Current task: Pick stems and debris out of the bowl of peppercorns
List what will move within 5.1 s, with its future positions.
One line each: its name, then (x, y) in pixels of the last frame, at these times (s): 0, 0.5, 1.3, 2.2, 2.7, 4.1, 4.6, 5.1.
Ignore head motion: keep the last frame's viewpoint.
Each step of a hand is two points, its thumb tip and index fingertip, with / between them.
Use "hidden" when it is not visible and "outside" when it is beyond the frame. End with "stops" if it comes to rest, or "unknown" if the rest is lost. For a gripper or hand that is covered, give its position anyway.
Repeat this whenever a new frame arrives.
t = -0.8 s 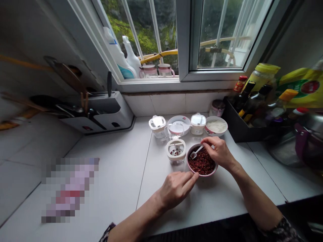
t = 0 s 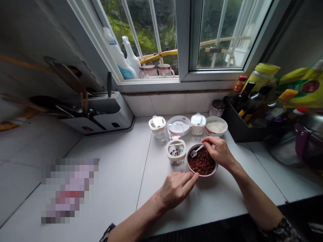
small white plastic spoon: (197, 151) (197, 146) (198, 150) (196, 152) (196, 151) (186, 146) (199, 145) (196, 153)
right hand: (205, 142)/(201, 144) (206, 137)/(205, 139) (209, 141)/(204, 143) (205, 143)/(201, 146) (206, 142)/(201, 145) (200, 147)/(194, 145) (210, 140)/(205, 141) (203, 146)/(199, 148)

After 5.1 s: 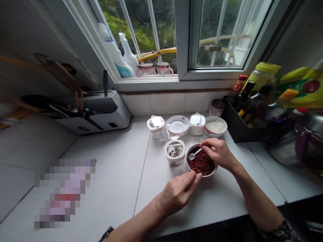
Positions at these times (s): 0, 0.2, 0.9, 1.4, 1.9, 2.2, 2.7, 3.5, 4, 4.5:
small white plastic spoon: (195, 153) (195, 155) (196, 152) (197, 149) (187, 146) (187, 146) (197, 157) (197, 155) (197, 151) (189, 147)
right hand: (202, 146)/(199, 149) (202, 146)/(199, 150) (204, 144)/(203, 146) (205, 141)/(204, 142) (199, 144)/(195, 143) (203, 146)/(197, 145) (205, 146)/(201, 150) (205, 144)/(203, 147) (205, 143)/(203, 145) (201, 141)/(198, 140)

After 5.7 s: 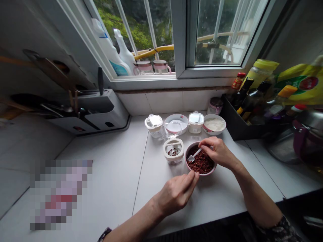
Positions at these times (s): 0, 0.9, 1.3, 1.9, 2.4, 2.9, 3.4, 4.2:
small white plastic spoon: (194, 155) (195, 150) (197, 147) (182, 148) (206, 152) (201, 155) (200, 153) (189, 145)
right hand: (202, 145)/(199, 150) (203, 142)/(203, 143) (205, 139)/(204, 139) (195, 148)/(186, 147) (212, 141)/(208, 144) (209, 143)/(205, 147) (209, 142)/(204, 146) (200, 140)/(197, 139)

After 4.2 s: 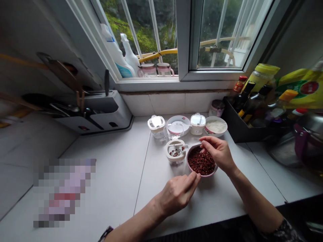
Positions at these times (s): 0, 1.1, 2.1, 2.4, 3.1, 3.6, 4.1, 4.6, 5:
small white plastic spoon: (191, 146) (198, 156) (199, 154) (199, 155) (199, 155) (200, 153) (200, 151) (187, 144) (197, 147)
right hand: (202, 141)/(199, 140) (205, 147)/(202, 151) (208, 145)/(203, 150) (208, 146)/(204, 149) (208, 145)/(204, 149) (208, 144)/(205, 149) (208, 143)/(206, 144) (200, 143)/(195, 142) (209, 142)/(204, 144)

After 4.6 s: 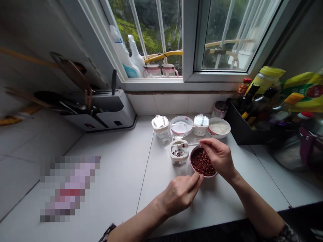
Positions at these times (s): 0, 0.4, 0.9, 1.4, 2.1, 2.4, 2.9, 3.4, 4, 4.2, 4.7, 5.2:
small white plastic spoon: (191, 145) (200, 147) (200, 160) (202, 156) (200, 156) (199, 157) (202, 154) (200, 147) (196, 145) (204, 149) (201, 154) (202, 152)
right hand: (204, 144)/(199, 143) (213, 143)/(208, 145) (209, 150)/(204, 154) (210, 147)/(206, 151) (209, 148)/(204, 151) (209, 149)/(204, 153) (212, 146)/(207, 149) (210, 141)/(207, 141) (211, 145)/(203, 145) (213, 142)/(208, 146) (209, 147)/(204, 150) (211, 145)/(207, 147)

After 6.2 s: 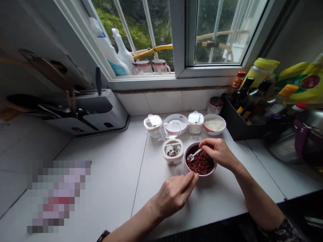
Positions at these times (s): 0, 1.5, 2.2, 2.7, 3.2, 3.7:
small white plastic spoon: (194, 155) (187, 145) (202, 152) (204, 151) (198, 156) (197, 156)
right hand: (203, 146)/(199, 150) (198, 141)/(196, 141) (210, 141)/(206, 145) (209, 141)/(205, 145) (205, 145)/(201, 150) (206, 146)/(201, 150)

